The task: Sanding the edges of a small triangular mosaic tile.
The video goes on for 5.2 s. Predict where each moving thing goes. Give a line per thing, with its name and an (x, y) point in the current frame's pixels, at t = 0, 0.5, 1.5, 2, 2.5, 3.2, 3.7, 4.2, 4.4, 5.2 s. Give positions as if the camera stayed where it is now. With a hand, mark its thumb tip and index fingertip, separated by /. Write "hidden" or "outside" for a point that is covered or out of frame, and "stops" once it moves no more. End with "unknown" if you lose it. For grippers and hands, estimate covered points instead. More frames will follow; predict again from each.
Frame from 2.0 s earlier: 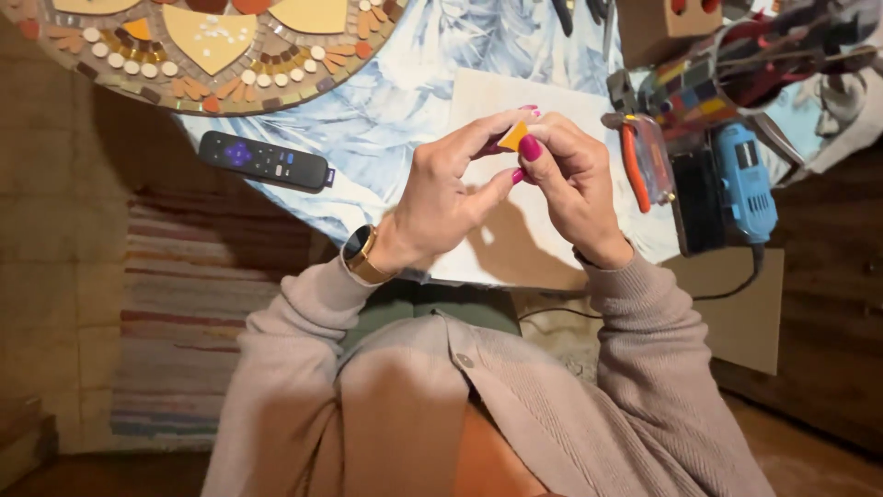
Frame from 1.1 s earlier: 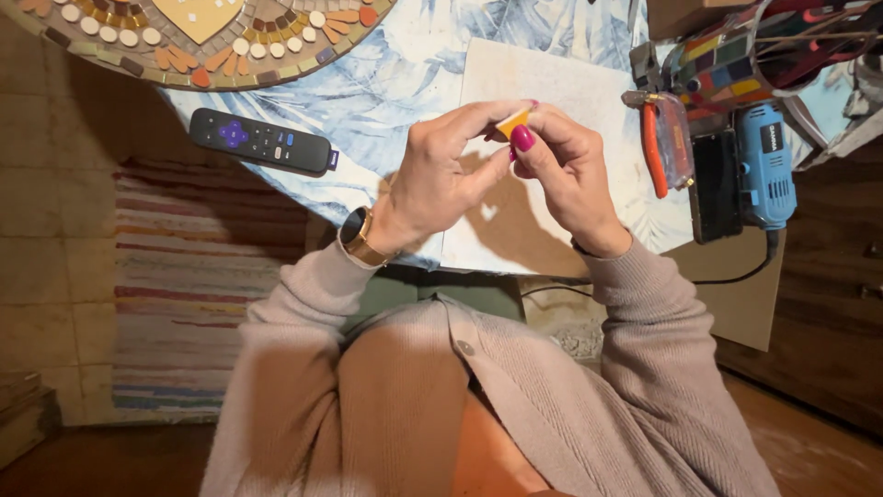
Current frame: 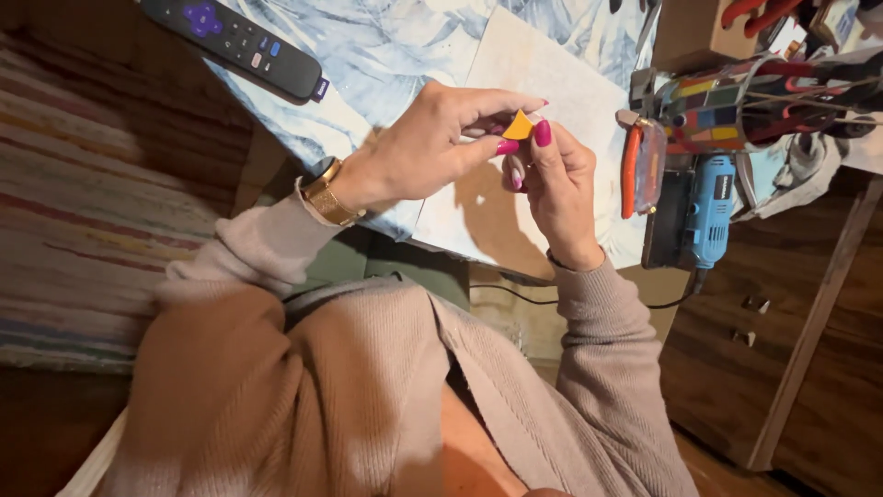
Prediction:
small orange triangular mosaic tile: (517, 127) (548, 157) (575, 255) hidden hidden hidden hidden (583, 269) (577, 258) (482, 58)
left hand: (506, 145)/(543, 105) (530, 173)/(574, 138) (541, 254)/(568, 236) (540, 255)/(566, 237) (537, 256)/(564, 238) (532, 257)/(558, 241) (538, 259)/(558, 242) (548, 265)/(586, 235) (548, 266)/(589, 231) (492, 76)/(507, 11)
right hand: (542, 132)/(510, 138) (566, 158)/(536, 157) (580, 259)/(575, 271) (570, 259)/(571, 269) (567, 264)/(568, 269) (564, 265)/(568, 267) (566, 264)/(569, 268) (594, 270)/(579, 281) (588, 259)/(569, 270) (507, 56)/(488, 100)

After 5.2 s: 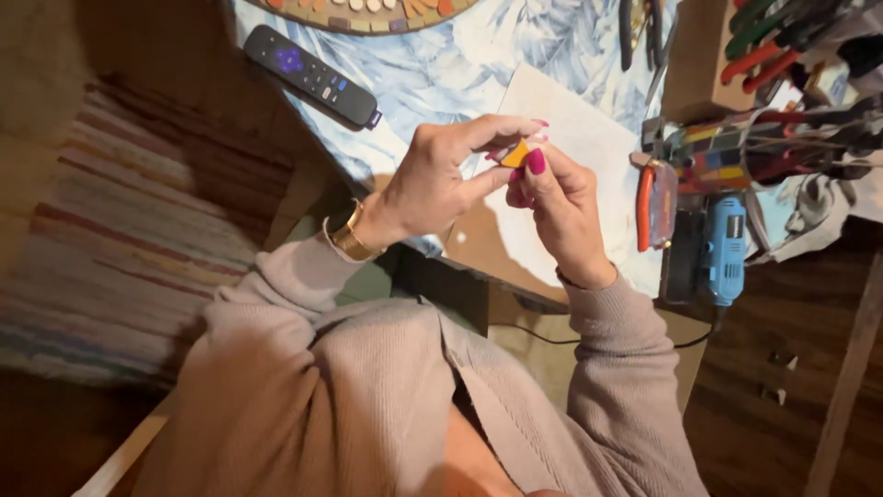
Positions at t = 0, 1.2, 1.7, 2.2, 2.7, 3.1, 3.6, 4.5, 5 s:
small orange triangular mosaic tile: (515, 155) (516, 154) (508, 159) (504, 163) (502, 164) (508, 157) (517, 188) (516, 201) (527, 210)
left hand: (523, 169)/(539, 123) (513, 167)/(532, 139) (512, 170)/(526, 143) (513, 174)/(521, 145) (512, 176)/(523, 152) (500, 173)/(528, 136) (508, 198)/(537, 165) (513, 207)/(538, 181) (524, 218)/(541, 189)
right hand: (536, 153)/(518, 185) (508, 157)/(495, 177) (552, 144)/(515, 183) (497, 181)/(493, 186) (498, 177)/(488, 176) (525, 162)/(503, 178) (535, 188)/(505, 196) (546, 200)/(504, 202) (542, 202)/(512, 213)

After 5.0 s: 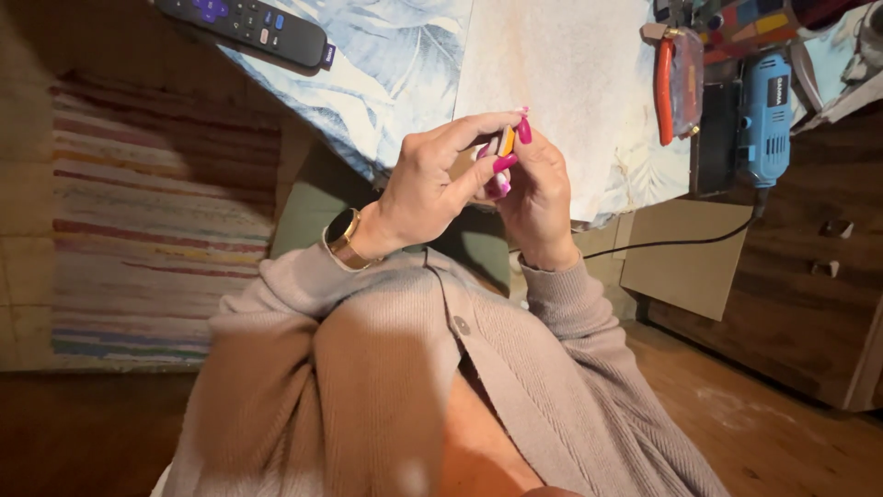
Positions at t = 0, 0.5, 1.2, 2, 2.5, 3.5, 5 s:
small orange triangular mosaic tile: (506, 141) (514, 147) (510, 157) (604, 215) (618, 214) (624, 228) hidden
left hand: (502, 154)/(517, 113) (518, 167)/(525, 126) (500, 121)/(508, 144) (604, 253)/(611, 169) (566, 319)/(603, 250) (574, 245)/(605, 215) (573, 235)/(601, 215)
right hand: (527, 126)/(492, 146) (529, 132)/(508, 152) (527, 139)/(512, 178) (619, 212)/(599, 228) (627, 215)/(603, 238) (629, 231)/(629, 241) (617, 230)/(615, 230)

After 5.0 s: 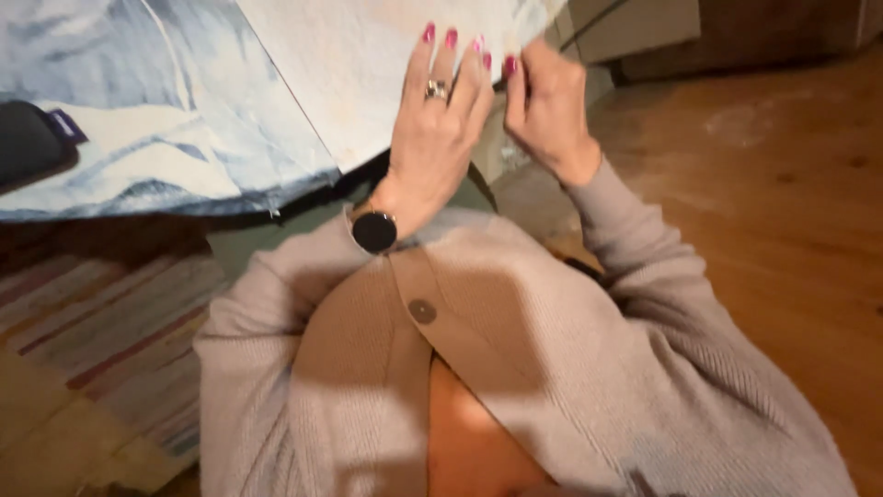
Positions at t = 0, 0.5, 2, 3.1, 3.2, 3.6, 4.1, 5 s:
small orange triangular mosaic tile: hidden hidden (367, 76) outside outside outside outside outside
left hand: (471, 106)/(485, 60) (471, 111)/(487, 64) (370, 136)/(354, 47) outside outside outside outside outside
right hand: (515, 66)/(512, 68) (520, 63)/(524, 74) (397, 62)/(387, 113) outside outside outside outside outside

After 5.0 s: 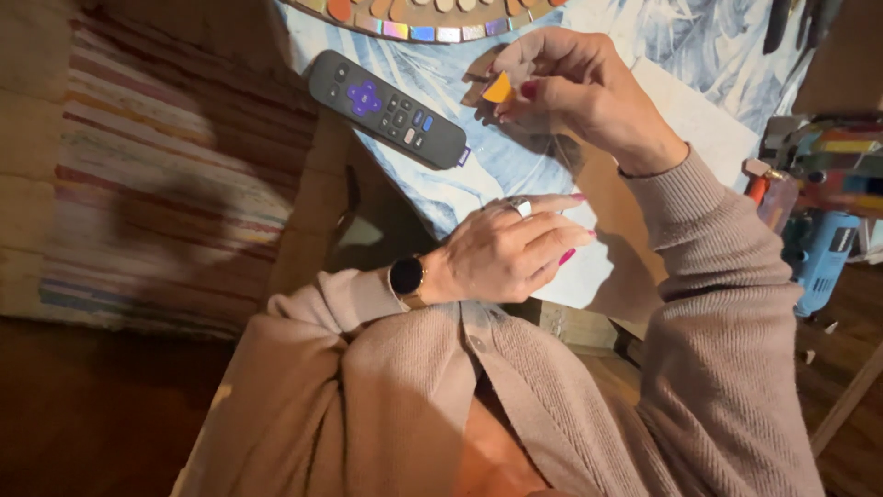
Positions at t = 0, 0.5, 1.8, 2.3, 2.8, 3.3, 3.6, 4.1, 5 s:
small orange triangular mosaic tile: (498, 90) (671, 213) (702, 348) (687, 345) (680, 341) hidden hidden hidden hidden
left hand: (557, 248)/(583, 232) (608, 263)/(640, 234) (690, 359)/(730, 350) (637, 361)/(686, 348) (630, 353)/(676, 342) (626, 347)/(675, 340) (630, 346)/(673, 339) (625, 344)/(666, 341) (626, 345)/(666, 341)
right hand: (522, 95)/(506, 79) (652, 233)/(668, 187) (717, 343)/(693, 351) (687, 351)/(682, 362) (689, 347)/(684, 354) (679, 349)/(683, 357) stops

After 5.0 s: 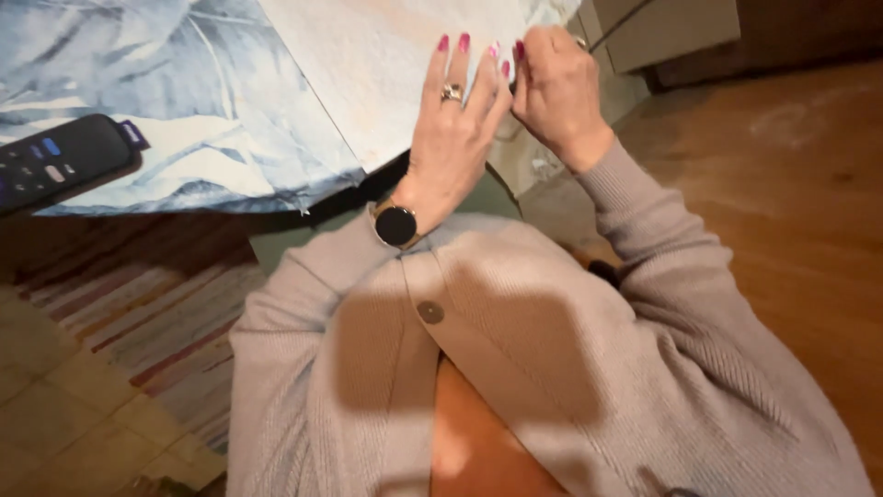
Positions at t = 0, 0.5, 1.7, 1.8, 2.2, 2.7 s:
small orange triangular mosaic tile: hidden hidden (535, 72) (530, 76) (351, 57) outside
left hand: (483, 109)/(502, 64) (478, 109)/(499, 64) (482, 127)/(488, 64) (480, 128)/(486, 63) (390, 102)/(306, 2) (18, 181)/outside
right hand: (526, 55)/(530, 58) (530, 67)/(532, 67) (547, 66)/(542, 95) (542, 67)/(536, 97) (373, 58)/(354, 62) outside

